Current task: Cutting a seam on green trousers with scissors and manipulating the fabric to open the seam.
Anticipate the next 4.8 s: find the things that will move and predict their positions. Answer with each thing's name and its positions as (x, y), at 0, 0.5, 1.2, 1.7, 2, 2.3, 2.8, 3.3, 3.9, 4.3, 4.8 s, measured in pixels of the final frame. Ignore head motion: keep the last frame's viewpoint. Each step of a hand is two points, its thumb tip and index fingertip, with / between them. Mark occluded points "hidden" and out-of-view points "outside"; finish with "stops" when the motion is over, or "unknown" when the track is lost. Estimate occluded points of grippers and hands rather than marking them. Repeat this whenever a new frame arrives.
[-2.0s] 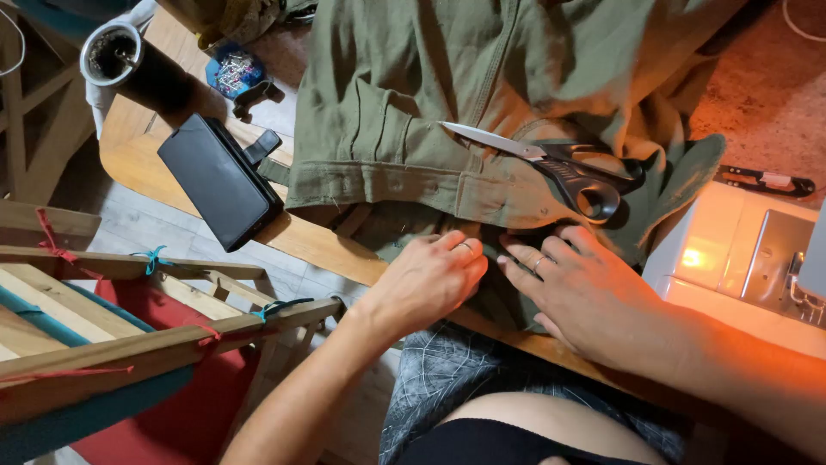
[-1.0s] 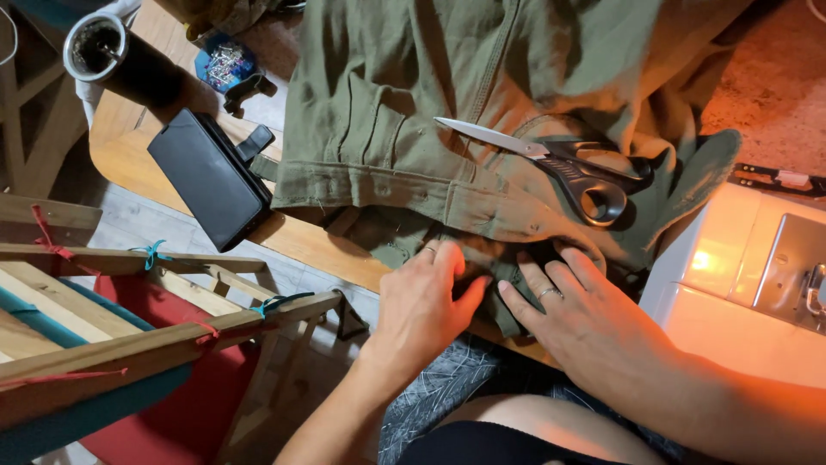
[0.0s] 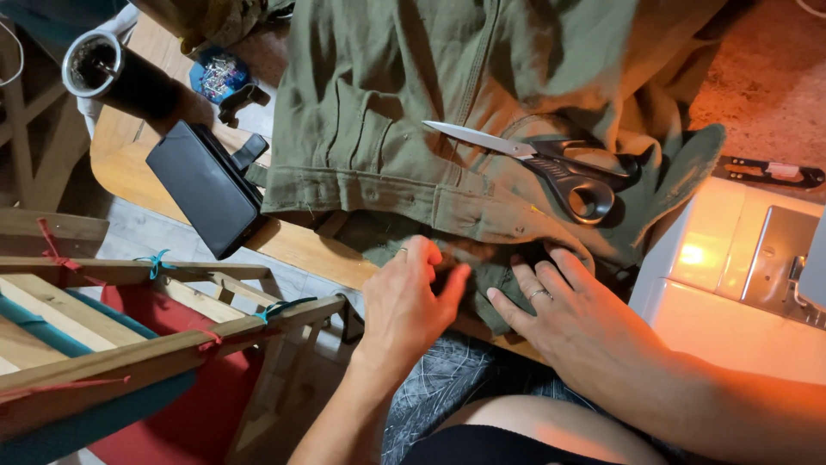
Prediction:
black-handled scissors: (532, 155) (532, 155) (532, 155) (532, 155) (532, 155) (532, 155) (532, 155) (532, 155) (532, 155) (532, 153) (525, 260)
green trousers: (484, 123) (487, 121) (487, 121) (488, 121) (490, 121) (489, 122) (491, 121) (490, 122) (491, 121) (484, 126) (472, 135)
left hand: (465, 269)/(433, 263) (466, 289)/(467, 284) (437, 286)/(433, 283) (471, 290)/(475, 276) (438, 255)/(431, 274) (456, 285)/(457, 282) (454, 260)/(443, 262) (456, 284)/(466, 263) (470, 284)/(460, 290) (462, 285)/(456, 295) (447, 288)/(450, 304)
right hand: (528, 334)/(493, 293) (523, 339)/(501, 296) (530, 337)/(491, 294) (526, 332)/(507, 298) (527, 334)/(493, 294) (527, 335)/(492, 293) (529, 334)/(494, 293) (531, 337)/(494, 293) (529, 332)/(494, 291) (563, 231)/(592, 177) (566, 341)/(571, 283)

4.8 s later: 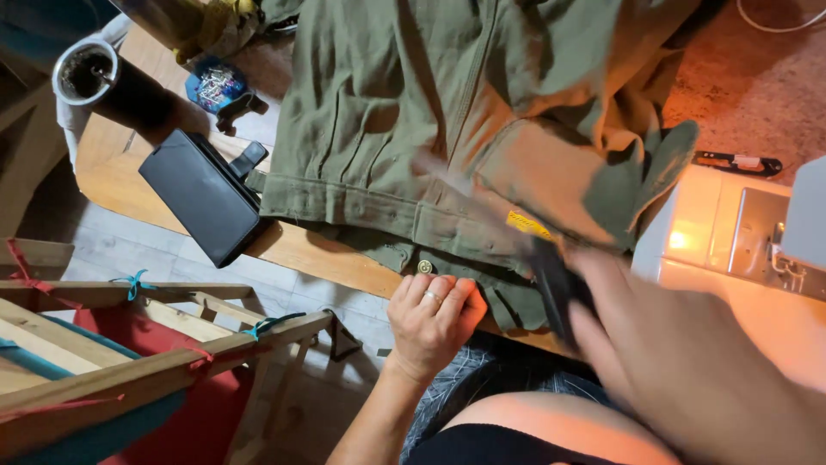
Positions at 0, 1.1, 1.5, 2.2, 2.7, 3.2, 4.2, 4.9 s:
black-handled scissors: (532, 248) (565, 368) (567, 369) (564, 368) (566, 333) (562, 336) (562, 312) (560, 313)
left hand: (461, 277)/(466, 292) (465, 280)/(474, 284) (465, 281)/(471, 285) (466, 282)/(472, 285) (440, 237)/(429, 206) (416, 227)/(420, 200) (455, 255)/(455, 221) (476, 261)/(441, 248)
right hand: (578, 319)/(577, 266) (606, 403)/(584, 423) (609, 404)/(587, 426) (603, 406)/(578, 423) (614, 380)/(576, 392) (603, 378)/(571, 395) (600, 350)/(567, 368) (596, 352)/(564, 368)

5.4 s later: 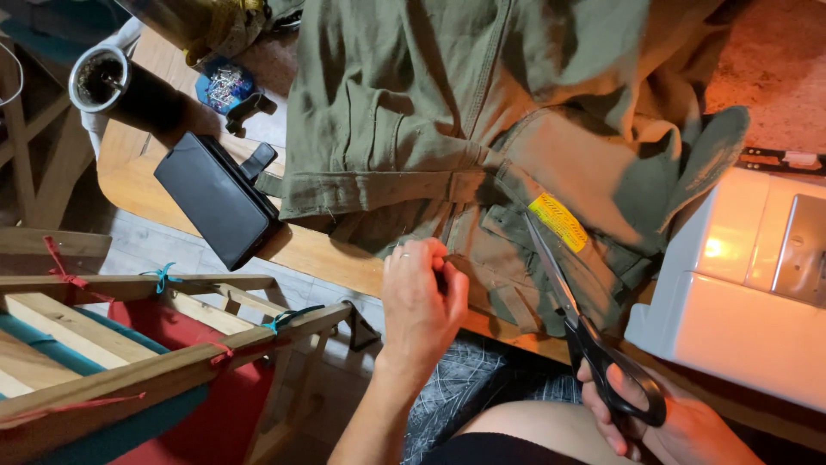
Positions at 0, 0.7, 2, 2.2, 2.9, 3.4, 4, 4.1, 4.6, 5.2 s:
left hand: (446, 267)/(444, 256) (487, 278)/(484, 283) (466, 294)/(478, 286) (470, 293)/(508, 282) (442, 258)/(445, 250) (487, 266)/(436, 248) (440, 250)/(433, 252) (501, 277)/(434, 248) (445, 262)/(433, 268) (424, 256)/(420, 262)

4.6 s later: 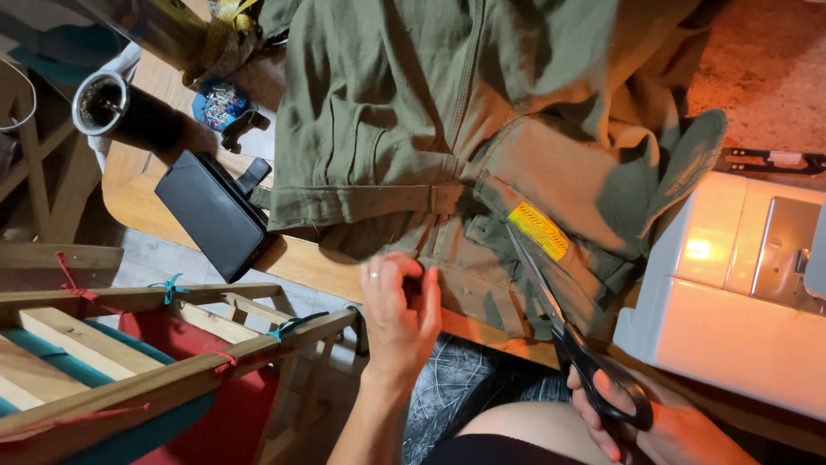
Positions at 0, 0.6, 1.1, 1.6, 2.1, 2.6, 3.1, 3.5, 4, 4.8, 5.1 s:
black-handled scissors: (561, 331) (559, 330) (560, 331) (560, 331) (548, 365) (529, 367) (522, 361) (520, 359) stops
left hand: (429, 271)/(416, 276) (410, 265)/(405, 271) (430, 275)/(421, 275) (415, 267)/(421, 266) (424, 280)/(419, 261) (437, 274)/(427, 275) (431, 267)/(426, 275) (426, 268)/(426, 274) (415, 272)/(423, 279) (436, 270)/(427, 278) (441, 276)/(429, 267)
right hand: (596, 370)/(570, 389) (599, 371)/(566, 384) (598, 371)/(570, 387) (597, 368)/(568, 390) (591, 398)/(559, 423) (579, 398)/(547, 425) (571, 389)/(543, 415) (569, 383)/(543, 415) (568, 393)/(542, 416) (574, 382)/(545, 419) (568, 378)/(538, 411)

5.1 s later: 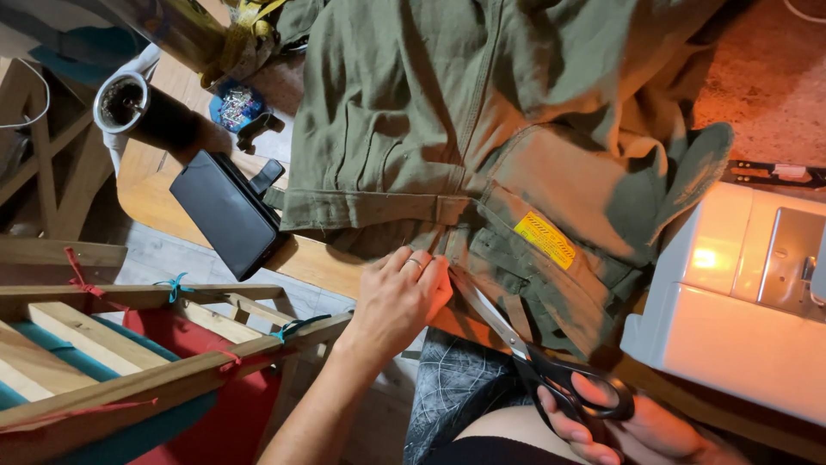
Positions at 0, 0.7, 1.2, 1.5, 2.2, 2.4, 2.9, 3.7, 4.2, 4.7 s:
black-handled scissors: (525, 355) (531, 360) (525, 355) (529, 357) (529, 354) (528, 353) (527, 354) (527, 354) (514, 372) (471, 299)
left hand: (453, 273)/(441, 264) (369, 298)/(360, 313) (380, 296)/(381, 284) (432, 260)/(429, 263) (452, 259)/(446, 266) (420, 255)/(419, 246) (443, 265)/(433, 256) (375, 255)/(364, 207) (378, 261)/(371, 264) (377, 273)/(372, 277)
right hand: (576, 376)/(546, 409) (581, 385)/(551, 417) (575, 379)/(547, 409) (580, 382)/(546, 413) (583, 378)/(550, 413) (579, 378)/(548, 409) (579, 379)/(550, 412) (576, 381)/(548, 413) (552, 384)/(529, 415) (506, 321)/(481, 346)

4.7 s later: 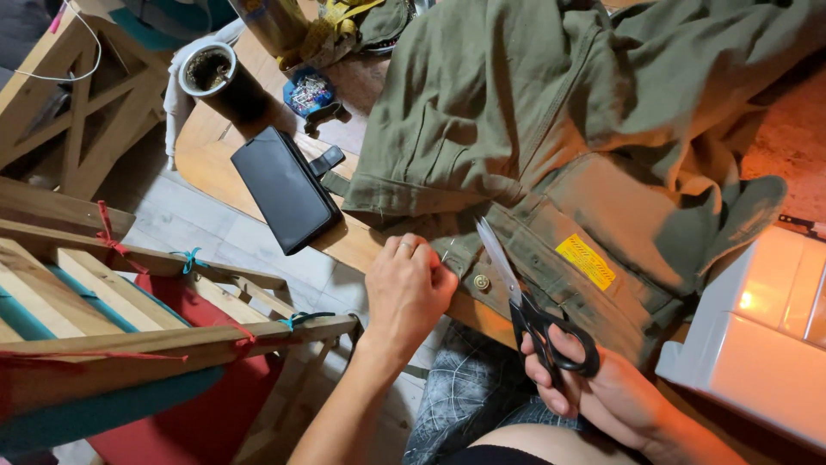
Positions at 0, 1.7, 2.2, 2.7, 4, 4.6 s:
green trousers: (555, 155) (557, 158) (545, 155) (544, 158) (528, 164) (528, 161)
left hand: (434, 267)/(429, 269) (479, 241)/(465, 243) (539, 298)/(532, 283) (554, 284)/(541, 303) (537, 282)/(540, 294) (537, 281)/(539, 295)

